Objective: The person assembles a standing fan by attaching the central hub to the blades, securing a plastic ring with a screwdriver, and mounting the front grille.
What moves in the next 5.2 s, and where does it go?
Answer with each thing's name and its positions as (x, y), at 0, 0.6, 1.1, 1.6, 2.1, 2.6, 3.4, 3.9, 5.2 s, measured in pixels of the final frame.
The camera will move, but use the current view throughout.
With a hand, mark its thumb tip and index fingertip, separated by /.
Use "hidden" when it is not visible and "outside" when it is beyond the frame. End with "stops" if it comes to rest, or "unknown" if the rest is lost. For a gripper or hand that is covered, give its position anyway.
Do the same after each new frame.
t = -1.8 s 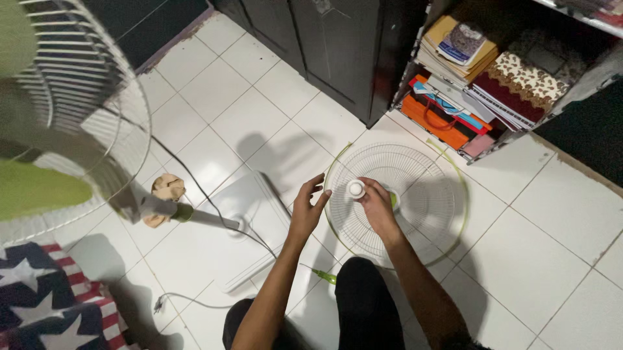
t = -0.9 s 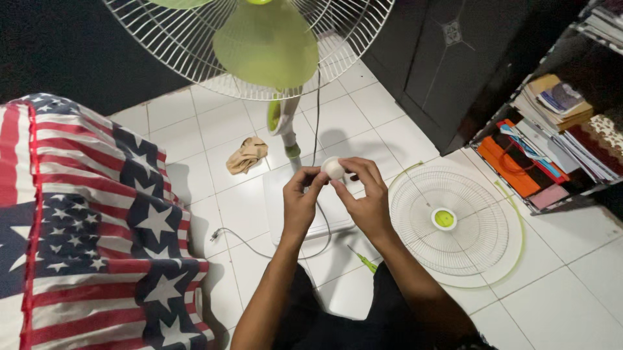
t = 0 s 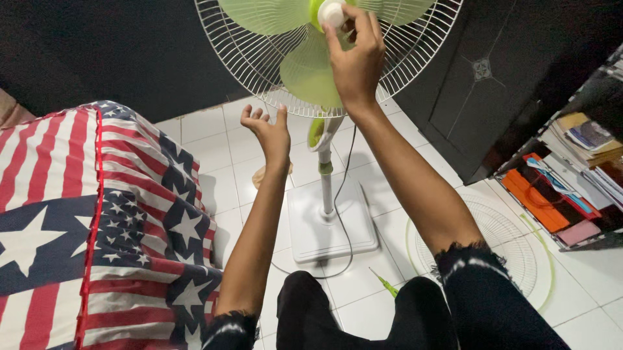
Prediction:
left hand: (282, 108)/(249, 106) (289, 101)/(240, 90) (276, 108)/(234, 86) (277, 110)/(234, 86) (323, 59)/(299, 38) (305, 48)/(307, 43) (304, 47)/(306, 39) stops
right hand: (327, 25)/(341, 9) (324, 19)/(339, 11) (323, 23)/(340, 15) (323, 22)/(339, 7) (324, 23)/(337, 12) (327, 26)/(336, 10) (333, 27)/(338, 2) (321, 16)/(339, 10) (327, 31)/(328, 10)

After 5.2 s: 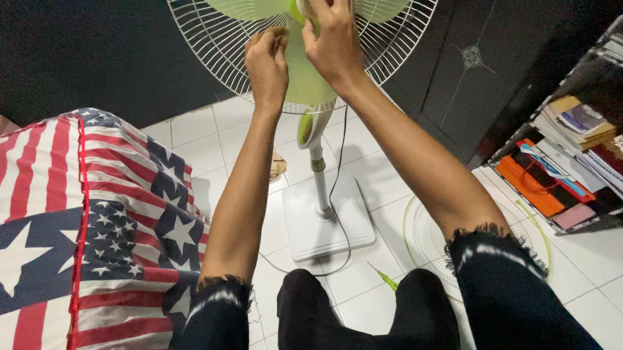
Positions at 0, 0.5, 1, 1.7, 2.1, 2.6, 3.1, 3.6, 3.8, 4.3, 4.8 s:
right hand: (307, 22)/outside (307, 19)/outside (302, 9)/outside (307, 20)/(314, 0) (307, 14)/outside (306, 12)/outside (303, 11)/outside (304, 12)/outside (312, 21)/outside (313, 20)/outside (310, 18)/outside

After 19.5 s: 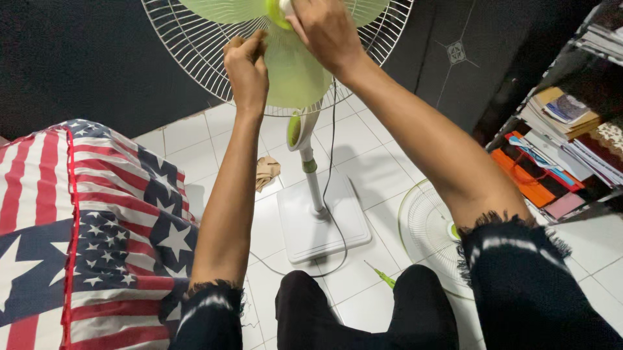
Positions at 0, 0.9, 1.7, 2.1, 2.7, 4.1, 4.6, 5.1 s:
left hand: (260, 48)/(264, 31) (268, 48)/(271, 38) (265, 49)/(270, 37) (261, 46)/(256, 31) (309, 165)/(302, 172) (352, 268)/(351, 267) (402, 244)/(399, 242) (411, 242)/(408, 241)
right hand: (290, 20)/(297, 2) (286, 16)/(304, 8) (291, 21)/(298, 2) (300, 31)/(315, 7) (448, 191)/(449, 194) (477, 279)/(479, 280) (494, 271)/(495, 272) (490, 270)/(490, 269)

